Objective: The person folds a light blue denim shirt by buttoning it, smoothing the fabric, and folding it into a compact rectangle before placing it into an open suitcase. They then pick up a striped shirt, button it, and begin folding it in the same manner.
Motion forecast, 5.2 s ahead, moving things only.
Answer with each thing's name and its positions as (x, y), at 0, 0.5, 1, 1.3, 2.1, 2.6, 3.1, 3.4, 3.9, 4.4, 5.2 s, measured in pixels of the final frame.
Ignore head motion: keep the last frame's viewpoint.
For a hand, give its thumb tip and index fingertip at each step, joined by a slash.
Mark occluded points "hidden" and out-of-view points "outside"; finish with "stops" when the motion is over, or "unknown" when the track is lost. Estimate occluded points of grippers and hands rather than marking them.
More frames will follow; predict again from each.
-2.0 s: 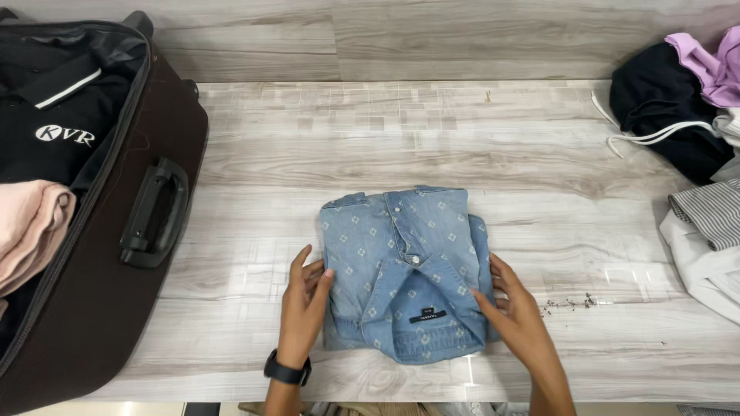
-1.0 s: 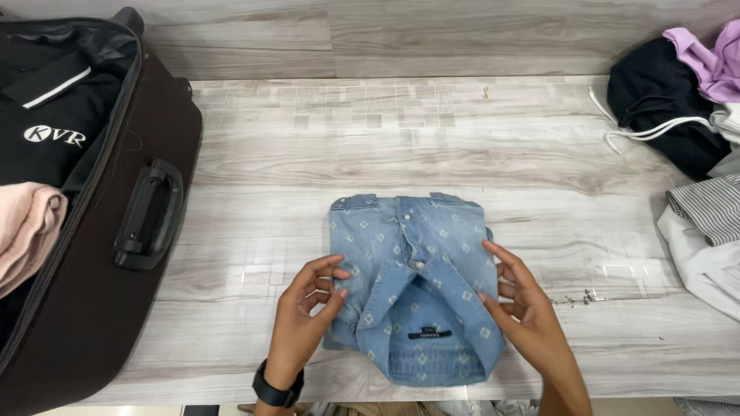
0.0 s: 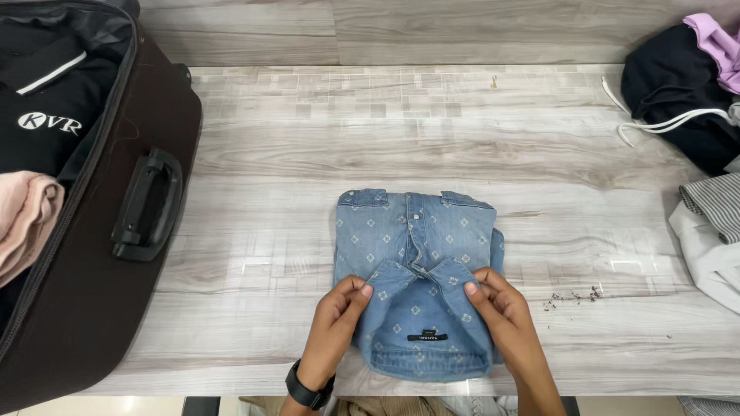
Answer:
light blue patterned denim shirt: (417, 281) (418, 280) (416, 282) (415, 294) (240, 249) outside outside outside outside outside hidden
left hand: (369, 289)/(371, 300) (369, 297)/(364, 313) (337, 280)/(320, 258) (358, 281)/(345, 263) (86, 296)/(99, 243) outside outside outside outside (357, 216)/(354, 180) (487, 210)/(473, 168)
right hand: (469, 285)/(461, 290) (461, 292)/(461, 299) (493, 284)/(499, 268) (474, 291)/(477, 272) (356, 234)/(326, 170) outside outside outside outside (421, 176)/(418, 159) (692, 188)/outside

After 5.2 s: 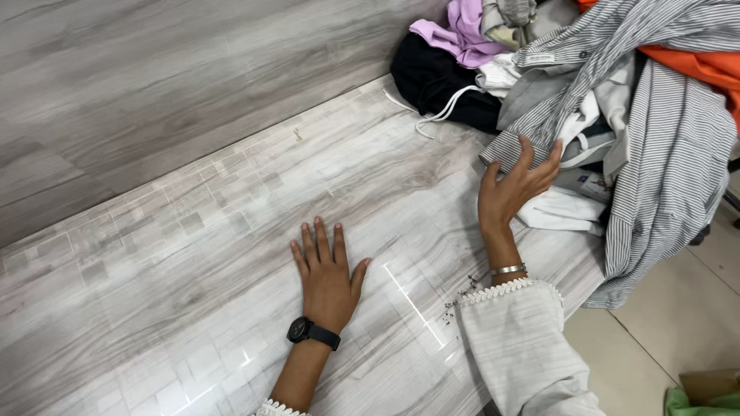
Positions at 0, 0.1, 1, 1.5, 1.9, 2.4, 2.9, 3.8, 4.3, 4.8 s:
gray and white striped shirt: (653, 139) (657, 141) (624, 137) (603, 192) (475, 250) (449, 279) (421, 282) (375, 301) (347, 310) (322, 314)
orange garment: (700, 69) (700, 69) (613, 2) (412, 156) (412, 156) (412, 156) (412, 156) (416, 165) (496, 104) (496, 104)
left hand: (368, 258)/(335, 225) (368, 258)/(335, 224) (310, 240)/(308, 220) (324, 254)/(323, 257) (75, 283)/(90, 286) (140, 243)/(70, 243) (364, 290)/(358, 267) (241, 305)/(246, 284) (215, 304)/(218, 278) (208, 320)/(205, 298)
right hand: (500, 162)/(524, 139) (498, 164)/(525, 140) (343, 257)/(332, 247) (317, 318)/(310, 310) (339, 252)/(330, 240) (325, 265)/(322, 245) (395, 203)/(400, 177) (430, 124)/(418, 117) (402, 251)/(389, 216) (429, 297)/(416, 280)

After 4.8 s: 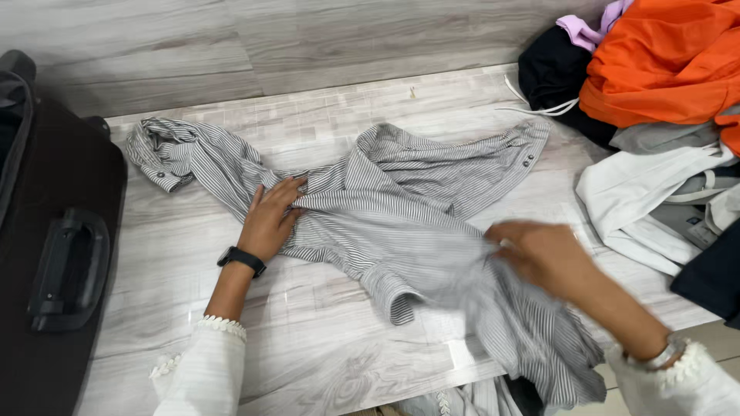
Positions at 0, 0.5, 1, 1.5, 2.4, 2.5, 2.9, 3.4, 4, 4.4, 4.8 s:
gray and white striped shirt: (393, 237) (370, 186) (343, 202) (403, 143) (356, 295) (361, 288) (381, 269) (355, 236) (352, 233) (355, 218) (328, 124)
left hand: (301, 210)/(305, 193) (245, 201)/(248, 182) (284, 269)/(256, 200) (333, 178)/(331, 153) (143, 193)/(179, 216) (205, 193)/(218, 214) (348, 178)/(340, 182) (237, 132)/(243, 144) (260, 165)/(251, 144) (229, 118)/(216, 116) outside
right hand: (496, 254)/(490, 235) (450, 142)/(455, 133) (455, 277)/(440, 206) (511, 101)/(501, 66) (473, 123)/(460, 134) (468, 110)/(454, 119) (480, 82)/(461, 88) (435, 103)/(436, 95) (414, 144)/(414, 119) (448, 94)/(468, 88) outside

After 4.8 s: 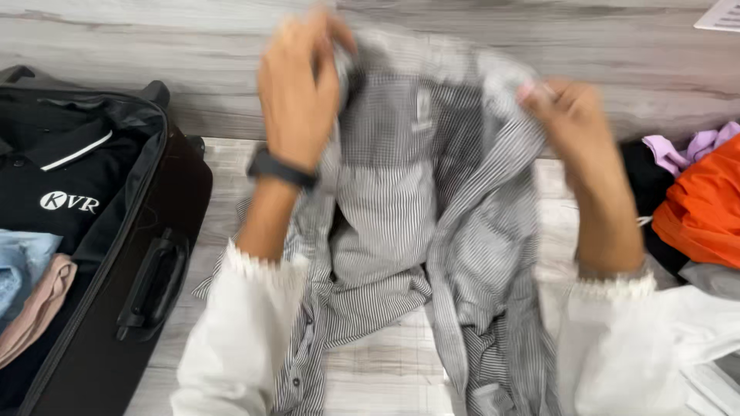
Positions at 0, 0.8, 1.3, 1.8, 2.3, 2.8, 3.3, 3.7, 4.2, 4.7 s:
gray and white striped shirt: (410, 220) (371, 264) (359, 258) (359, 243) (356, 229) (353, 233) (351, 235) (352, 239) (356, 237) (358, 239)
left hand: (325, 51)/(329, 50) (426, 218)/(413, 217) (384, 200)/(380, 189) (399, 183)/(393, 174) (416, 183)/(413, 181) (412, 183)/(411, 179) (405, 190)/(406, 183) (408, 204)/(409, 189) (416, 190)/(414, 184) (420, 192)/(413, 177)
right hand: (520, 100)/(520, 109) (443, 215)/(440, 195) (438, 235)/(437, 208) (429, 217)/(433, 201) (442, 185)/(454, 173) (427, 191)/(441, 172) (427, 193)/(436, 173) (424, 200)/(436, 176) (420, 195)/(436, 178) (427, 197)/(443, 178)

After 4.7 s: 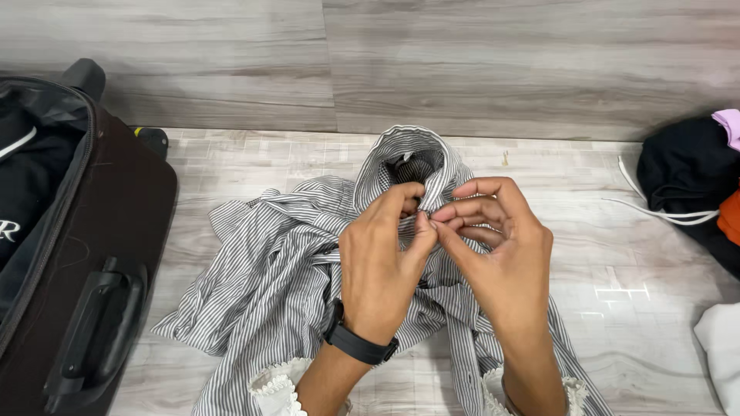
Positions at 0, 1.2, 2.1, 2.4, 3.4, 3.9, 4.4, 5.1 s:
gray and white striped shirt: (345, 280) (340, 279) (352, 274) (392, 299) outside (427, 272) (422, 347) (438, 311)
left hand: (426, 213)/(417, 190) (432, 223)/(420, 218) (484, 354)/(475, 336) (375, 247)/(353, 197) outside/(193, 396) (174, 35)/(142, 24) outside (416, 367)/(418, 330)
right hand: (435, 220)/(458, 192) (449, 218)/(481, 211) (484, 247)/(476, 188) (505, 241)/(493, 209) (672, 376)/(654, 366) (659, 91)/(704, 70) outside outside/(720, 397)

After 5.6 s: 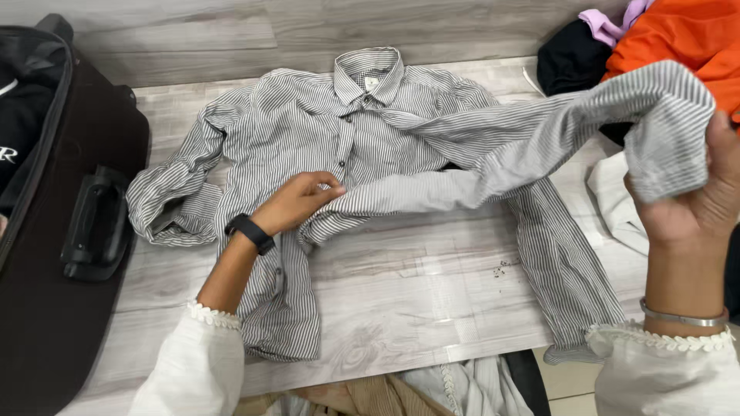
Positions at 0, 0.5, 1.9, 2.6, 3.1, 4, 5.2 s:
gray and white striped shirt: (387, 173) (395, 175) (369, 225) (380, 230) (381, 236) (375, 240) (358, 200)
left hand: (341, 192)/(337, 194) (397, 217)/(396, 197) (310, 317)/(288, 294) (390, 279)/(386, 274) (369, 256)/(355, 212) (342, 160)/(344, 133) (344, 161)/(337, 153)
right hand: (720, 120)/(688, 113) outside (379, 275)/(371, 250) (404, 270)/(396, 232) (432, 307)/(406, 293) (372, 184)/(383, 167) (359, 157)/(357, 155)

